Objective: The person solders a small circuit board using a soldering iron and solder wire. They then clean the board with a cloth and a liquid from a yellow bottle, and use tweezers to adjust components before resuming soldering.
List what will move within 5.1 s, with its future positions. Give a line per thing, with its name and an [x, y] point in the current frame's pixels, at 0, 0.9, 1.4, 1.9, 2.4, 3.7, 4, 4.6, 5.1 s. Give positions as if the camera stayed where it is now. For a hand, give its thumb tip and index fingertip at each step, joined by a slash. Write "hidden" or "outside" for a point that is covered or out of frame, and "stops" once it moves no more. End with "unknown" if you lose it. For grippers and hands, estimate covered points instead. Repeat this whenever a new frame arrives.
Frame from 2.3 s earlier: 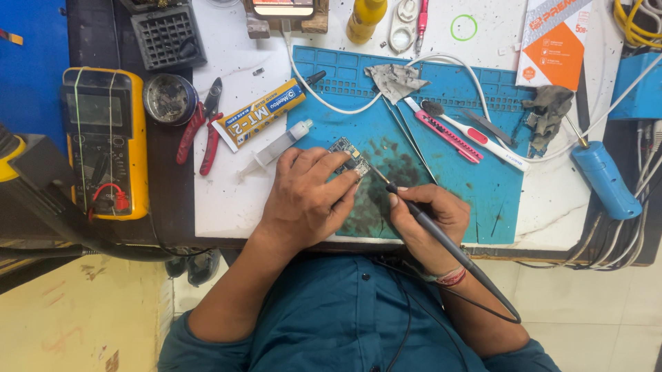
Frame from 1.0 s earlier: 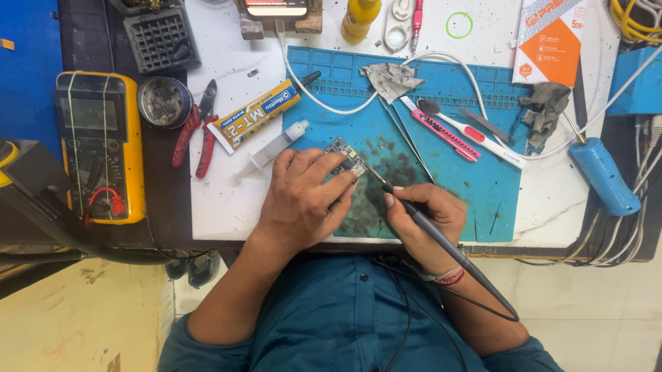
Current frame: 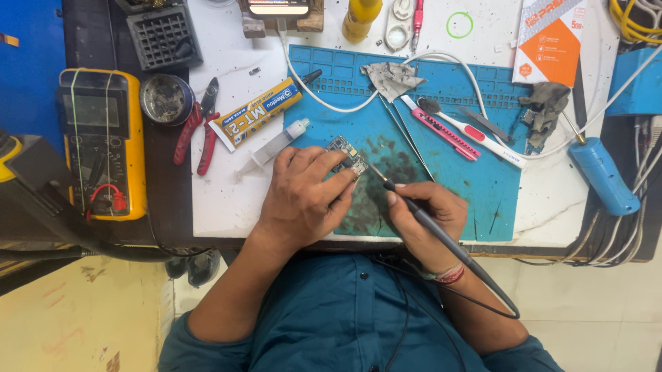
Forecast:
black soldering iron: [433, 227] [200, 72] [156, 66] [109, 59] [57, 52] stops
small circuit board: [349, 156] [342, 155] [352, 171] [346, 163] [349, 154] [354, 159] [358, 160] [364, 164] [359, 161]
metal tweezers: [407, 137] [407, 137] [407, 137] [407, 137] [407, 137] [472, 151] [463, 157] [463, 148] [447, 201]
small light grey cloth: [391, 79] [391, 79] [391, 79] [391, 79] [391, 79] [391, 79] [391, 79] [407, 89] [353, 224]
left hand: [351, 188]/[352, 170] [344, 191]/[342, 172] [346, 189]/[337, 172] [343, 185]/[336, 173] [245, 194]/[260, 191] [366, 187]/[342, 143] [363, 184]/[345, 143] [367, 190]/[353, 150] [363, 228]/[365, 177]
right hand: [392, 194]/[400, 188] [219, 55]/[207, 36] unknown

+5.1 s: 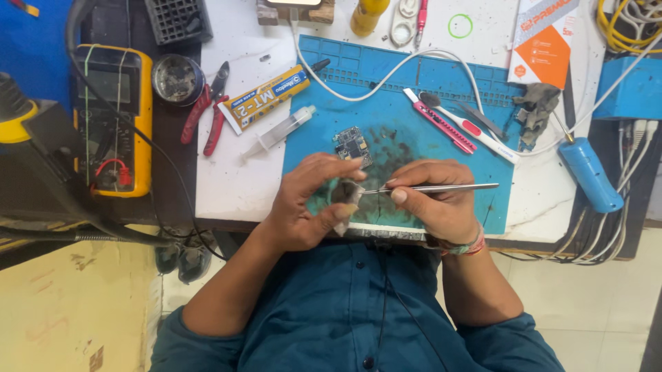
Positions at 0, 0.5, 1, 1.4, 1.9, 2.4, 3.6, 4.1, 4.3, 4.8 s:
metal tweezers: [434, 188] [429, 198] [419, 218] [407, 229] [400, 231] [389, 235] [418, 200] [406, 195] stops
small light grey cloth: [346, 198] [350, 214] [350, 210] [345, 205] [344, 209] [348, 214] [383, 184] [371, 176] stops
left hand: [355, 209]/[359, 159] [361, 208]/[366, 194] [352, 198]/[358, 192] [345, 193]/[351, 187] [343, 190]/[351, 182] [346, 186]/[361, 180] [343, 175]/[353, 148] [348, 174]/[355, 153] stops
right hand: [399, 193]/[396, 185] [394, 203]/[391, 193] [389, 215]/[382, 203] [375, 220]/[377, 211] [373, 217]/[377, 207] [365, 210]/[363, 206] [391, 185]/[390, 171] [382, 181]/[381, 168] stops

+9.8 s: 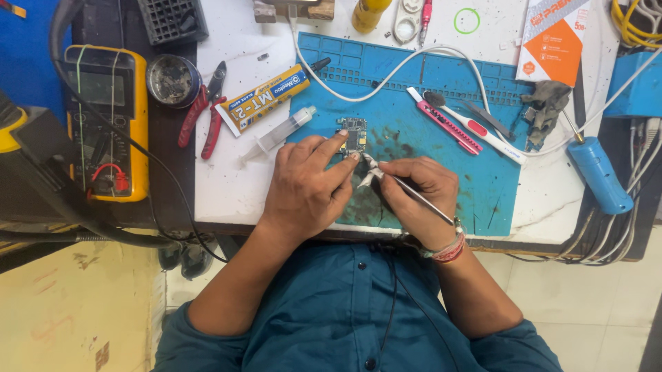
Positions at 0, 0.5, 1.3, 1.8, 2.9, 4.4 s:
metal tweezers: [412, 192] [410, 193] [405, 202] [406, 201] [455, 179] [423, 181]
small light grey cloth: [371, 174] [369, 173] [366, 179] [366, 179] [419, 161] [377, 172]
yellow squeeze bottle: [369, 13] [369, 13] [369, 13] [369, 13] [382, 52] [307, 147]
left hand: [349, 177]/[355, 156] [349, 176]/[356, 155] [349, 176]/[355, 155] [350, 176]/[354, 154] [385, 70]/[377, 29] [297, 155]/[309, 144]
right hand: [386, 178]/[384, 167] [384, 177]/[384, 167] [382, 181]/[379, 170] [382, 181]/[380, 171] [427, 163]/[426, 154] [387, 172]/[384, 163]

